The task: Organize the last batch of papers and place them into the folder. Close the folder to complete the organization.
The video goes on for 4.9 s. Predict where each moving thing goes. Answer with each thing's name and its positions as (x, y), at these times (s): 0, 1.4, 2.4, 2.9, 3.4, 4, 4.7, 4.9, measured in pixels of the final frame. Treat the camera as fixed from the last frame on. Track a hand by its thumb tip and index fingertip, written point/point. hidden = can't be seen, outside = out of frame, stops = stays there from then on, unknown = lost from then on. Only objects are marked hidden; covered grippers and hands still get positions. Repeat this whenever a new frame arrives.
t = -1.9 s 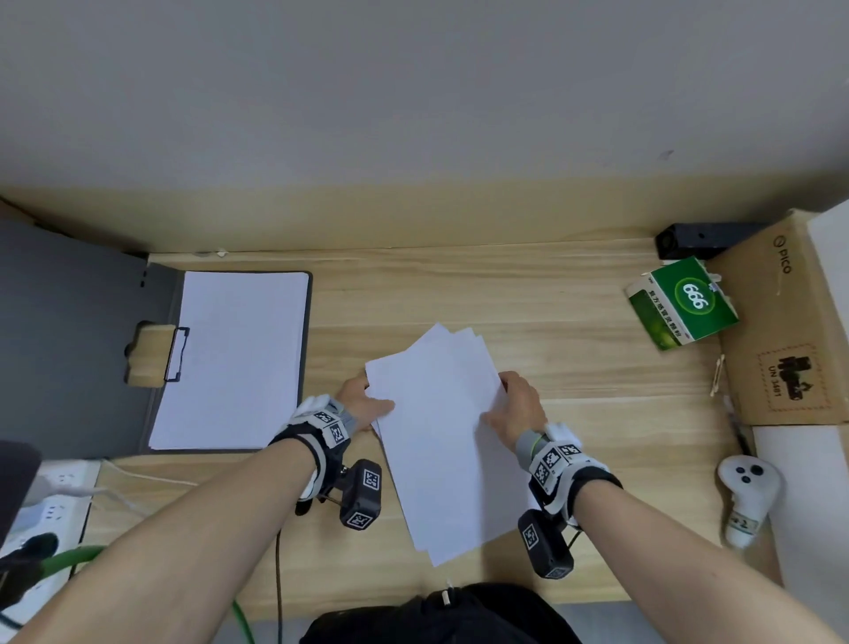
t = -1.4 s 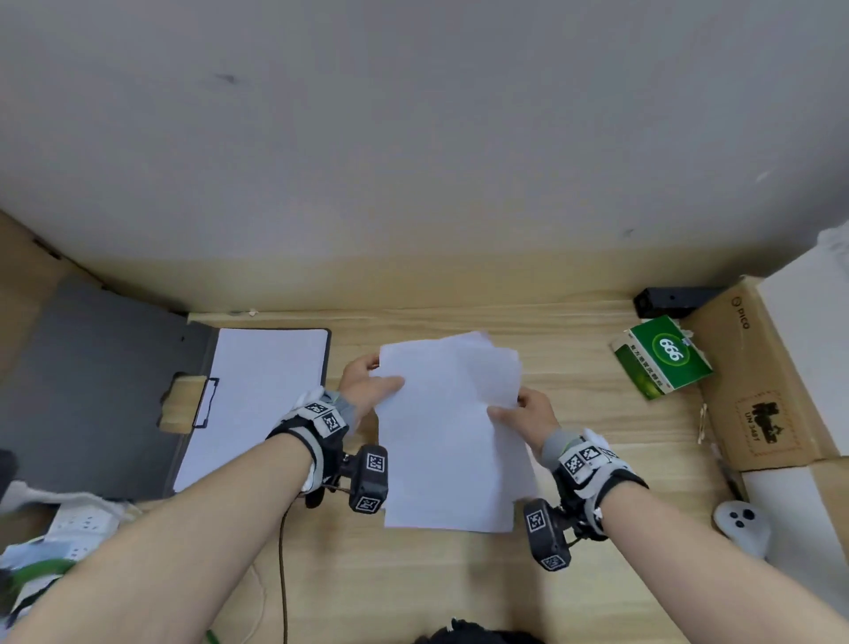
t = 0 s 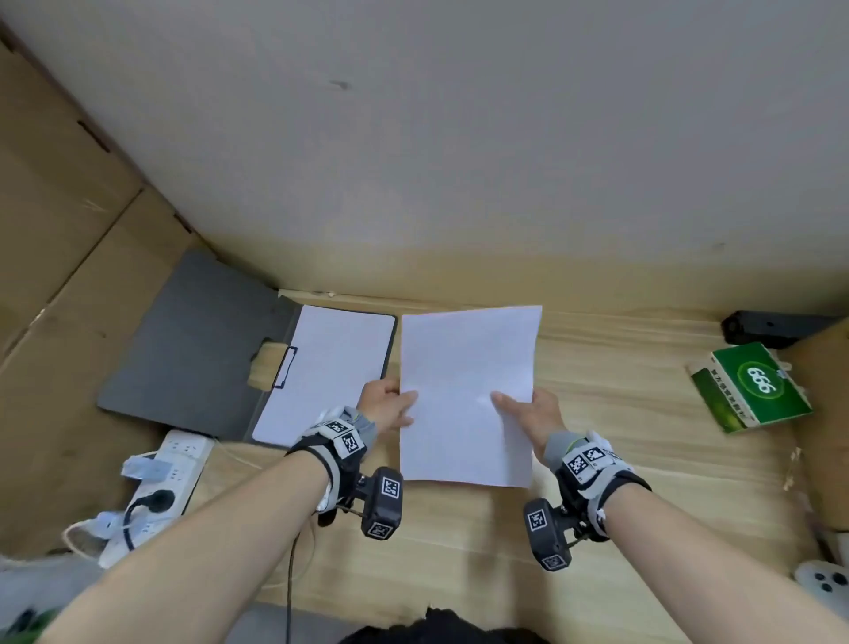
stack of white papers: (468, 396) (409, 419) (447, 460) (449, 458) (505, 478) (486, 442) (488, 408) (488, 402)
dark gray clip folder: (259, 356) (310, 400) (356, 432) (379, 448) stops
left hand: (414, 395)/(415, 394) (353, 417)/(339, 422) unknown
right hand: (494, 395)/(499, 393) (434, 414)/(449, 410) (492, 456)/(498, 452) (477, 455)/(485, 446) (536, 478)/(543, 463) (520, 443)/(528, 425) (515, 417)/(526, 398) (515, 408)/(525, 388)

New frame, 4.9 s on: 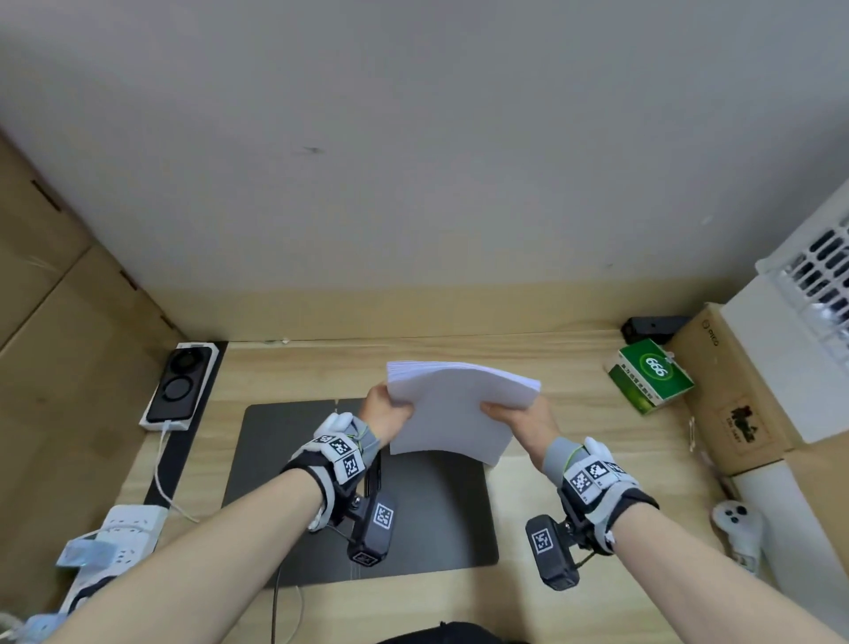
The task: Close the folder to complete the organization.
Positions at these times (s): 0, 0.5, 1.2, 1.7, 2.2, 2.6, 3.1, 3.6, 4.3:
stack of white papers: (459, 408) (456, 407) (461, 472) (450, 468) (432, 464) (423, 465) (424, 469) (423, 472) (446, 477)
left hand: (409, 410)/(414, 402) (399, 418)/(397, 423) (388, 474)/(379, 488) (379, 470)/(365, 485) (361, 476)/(355, 482) (363, 473)/(360, 482) (363, 478)/(360, 480) (361, 480)/(357, 481) (394, 463)/(380, 478)
right hand: (483, 409)/(488, 391) (482, 418)/(483, 410) (486, 464)/(485, 456) (476, 462)/(475, 452) (458, 453)/(458, 444) (449, 455)/(449, 446) (449, 460)/(449, 451) (450, 464)/(450, 452) (486, 474)/(493, 475)

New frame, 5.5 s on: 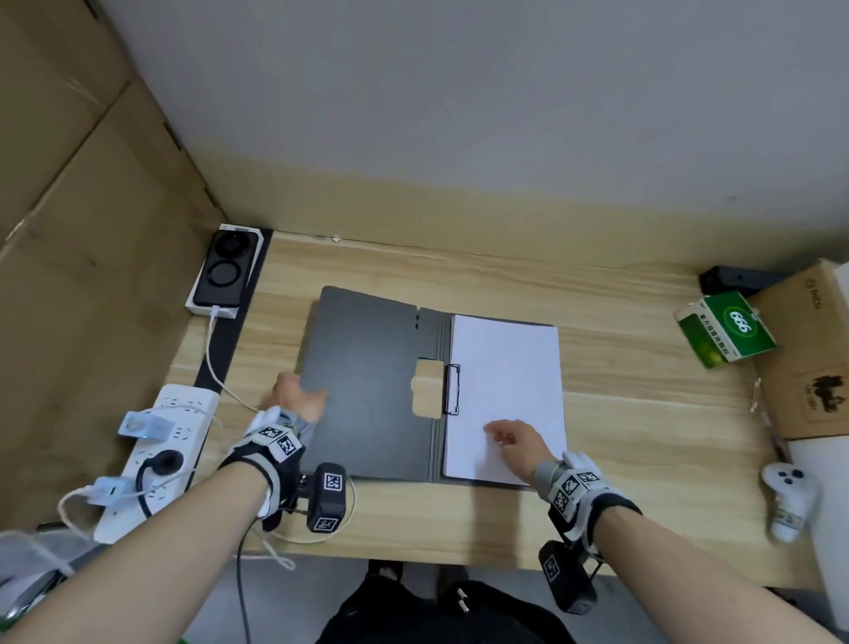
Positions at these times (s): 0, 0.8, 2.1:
dark gray clip folder: (422, 389) (553, 423) (512, 314)
left hand: (325, 394)/(299, 385) (542, 442)/(538, 422) (473, 373)/(455, 346)
right hand: (513, 451)/(486, 435) (618, 490)/(601, 459) (547, 373)/(549, 348)

